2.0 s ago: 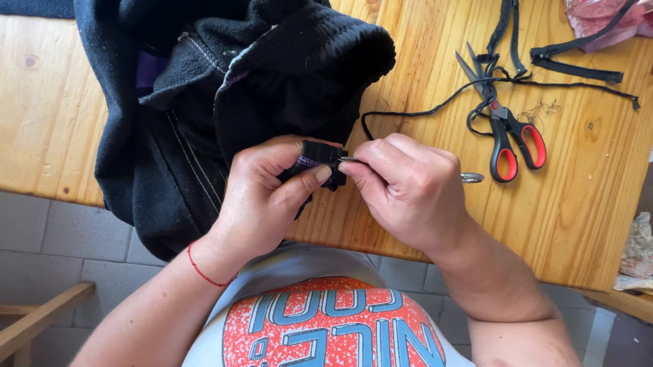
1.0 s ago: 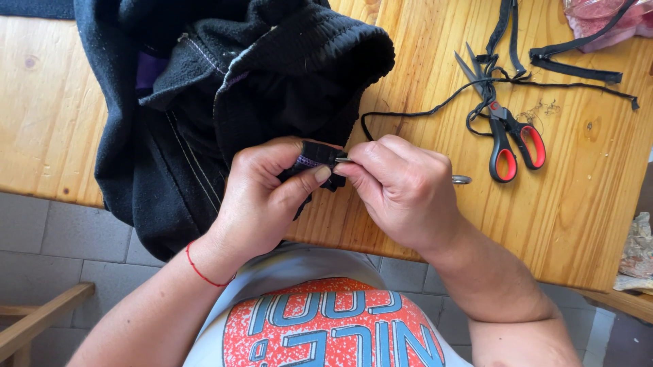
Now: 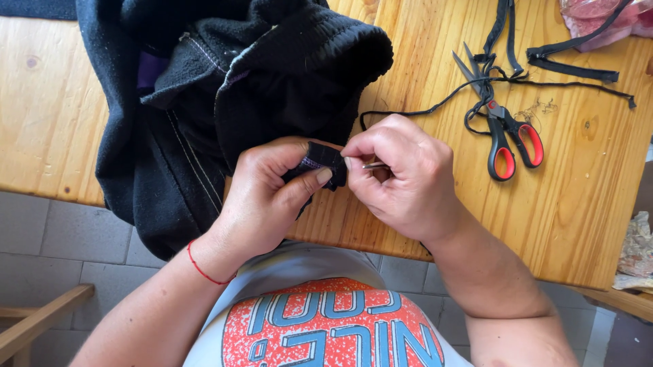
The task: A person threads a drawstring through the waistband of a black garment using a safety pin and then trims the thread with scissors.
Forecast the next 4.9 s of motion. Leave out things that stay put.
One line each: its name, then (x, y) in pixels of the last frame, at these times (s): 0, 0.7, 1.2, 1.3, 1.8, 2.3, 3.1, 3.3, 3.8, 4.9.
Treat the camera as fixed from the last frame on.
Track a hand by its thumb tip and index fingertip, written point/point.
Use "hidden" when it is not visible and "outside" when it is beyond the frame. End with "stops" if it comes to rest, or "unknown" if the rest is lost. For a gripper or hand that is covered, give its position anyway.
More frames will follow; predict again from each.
small silver metal scissors: (393, 163) (426, 165) (412, 167) (413, 167) (413, 168) (411, 168) (401, 163) (400, 164) (393, 166) (378, 196)
left hand: (330, 171)/(302, 190) (328, 164)/(335, 151) (329, 165)/(338, 149) (329, 166)/(338, 149) (328, 167)/(338, 154) (328, 167)/(338, 153) (330, 166)/(309, 188) (331, 165)/(295, 191) (329, 167)/(297, 190) (339, 153)/(297, 181)
right hand: (351, 152)/(350, 155) (364, 148)/(363, 141) (346, 156)/(355, 154) (346, 156)/(356, 155) (345, 156)/(357, 160) (344, 156)/(355, 159) (342, 162)/(354, 155) (340, 164)/(351, 156) (337, 171)/(343, 154) (349, 201)/(319, 189)

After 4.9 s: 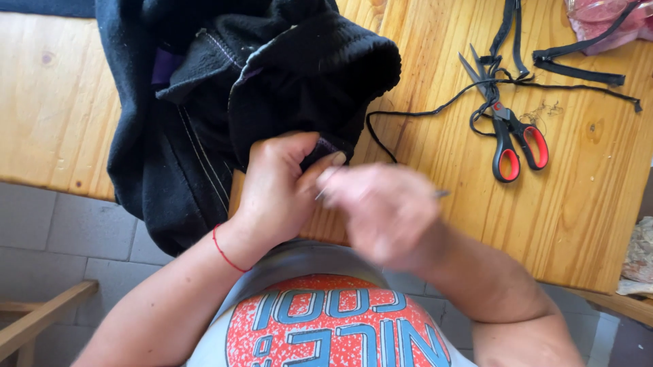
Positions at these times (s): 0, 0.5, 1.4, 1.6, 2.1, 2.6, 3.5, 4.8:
small silver metal scissors: (383, 195) (403, 162) (415, 156) (418, 160) (418, 157) (416, 161) (417, 166) (422, 132)
left hand: (343, 153)/(302, 180) (335, 163)/(303, 182) (338, 167)/(306, 186) (339, 167)/(310, 185) (339, 167)/(333, 174) (335, 167)/(340, 169) (337, 169)/(326, 183) (335, 169)/(317, 185)
right hand: (353, 200)/(324, 188) (350, 159)/(346, 148) (366, 148)/(362, 138) (357, 153)/(355, 152) (376, 144)/(365, 147) (355, 149)/(355, 151) (350, 158)/(348, 157) (384, 128)/(388, 113)

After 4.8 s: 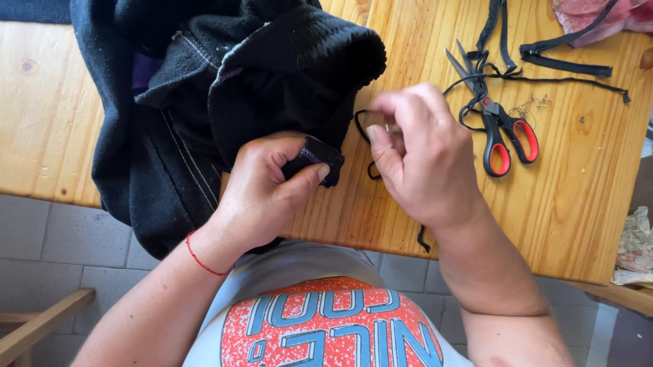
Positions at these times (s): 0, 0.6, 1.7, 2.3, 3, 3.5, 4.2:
black fleece garment: (219, 106) (217, 103) (217, 104) (218, 104) (218, 105) (219, 107) (211, 92)
small silver metal scissors: (413, 126) (411, 165) (402, 165) (400, 162) stops
left hand: (327, 166)/(310, 182) (317, 157)/(331, 150) (320, 161)/(333, 153) (323, 158)/(329, 153) (323, 163)/(333, 162) (327, 166)/(304, 184) (335, 160)/(321, 165)
right hand: (374, 123)/(379, 108) (350, 154)/(361, 157) (341, 151)/(358, 161) (340, 156)/(353, 160) (344, 148)/(343, 150) (360, 144)/(359, 143) (355, 144)/(350, 153)

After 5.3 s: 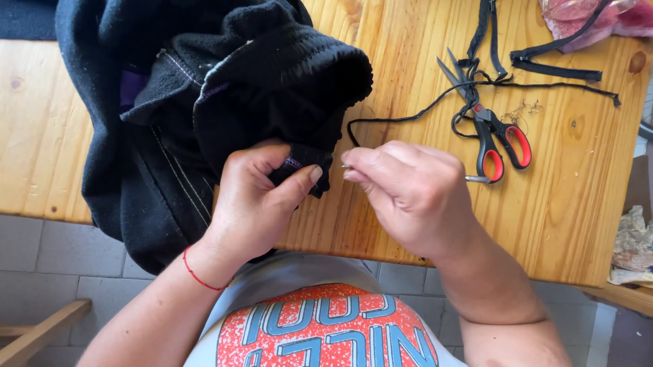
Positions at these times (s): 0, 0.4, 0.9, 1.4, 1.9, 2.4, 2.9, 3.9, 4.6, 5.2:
small silver metal scissors: (414, 173) (402, 173) (402, 174) (397, 173) (400, 175) (392, 172) (388, 168) (393, 167) (405, 146) (398, 162)
right hand: (348, 166)/(346, 161) (335, 164)/(348, 170) (335, 163)/(349, 171) (332, 164)/(342, 166) (334, 162)/(349, 171) (329, 166)/(336, 162) (327, 170)/(335, 157) (333, 164)/(329, 156) (367, 131)/(365, 134) (352, 153)/(348, 163)

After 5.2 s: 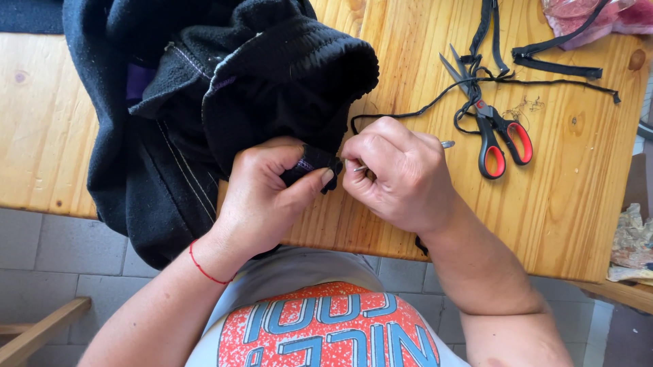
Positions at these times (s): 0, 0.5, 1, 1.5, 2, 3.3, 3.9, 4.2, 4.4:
small silver metal scissors: (403, 157) (394, 161) (399, 154) (402, 147) (410, 159) (404, 168) (388, 163) stops
left hand: (328, 170)/(286, 188) (326, 167)/(279, 187) (328, 170)/(286, 190) (329, 172)/(286, 191) (324, 166)/(289, 189) (324, 167)/(285, 189) (322, 167)/(302, 189) stops
right hand: (357, 148)/(353, 157) (322, 198)/(344, 165) (341, 153)/(360, 151) (341, 138)/(361, 139) (374, 151)/(358, 151) (338, 159)/(362, 173) (335, 166)/(343, 160) (335, 165)/(345, 164) (335, 168)/(347, 165)

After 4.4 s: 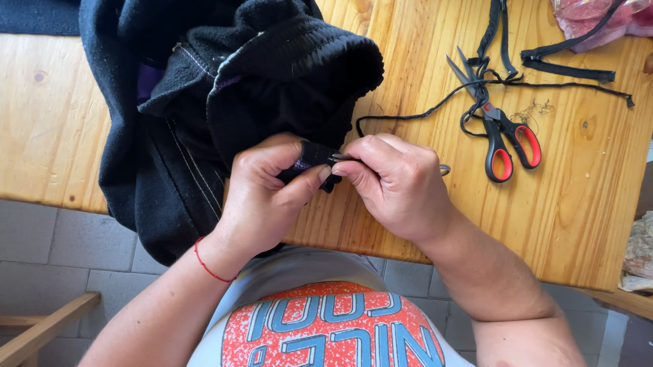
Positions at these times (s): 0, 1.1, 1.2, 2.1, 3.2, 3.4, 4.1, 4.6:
small silver metal scissors: (391, 163) (396, 154) (395, 155) (418, 168) (408, 170) (412, 171) (399, 169) (396, 165)
left hand: (327, 168)/(301, 188) (329, 168)/(319, 182) (328, 170)/(323, 183) (328, 167)/(306, 188) (328, 168)/(305, 188) (328, 167)/(297, 190) (328, 170)/(317, 186) (326, 168)/(301, 188)
right hand: (338, 167)/(350, 164) (341, 165)/(340, 140) (342, 156)/(344, 152) (351, 160)/(357, 163) (343, 158)/(359, 168) (345, 158)/(360, 168) (339, 162)/(351, 170) (338, 168)/(346, 164)

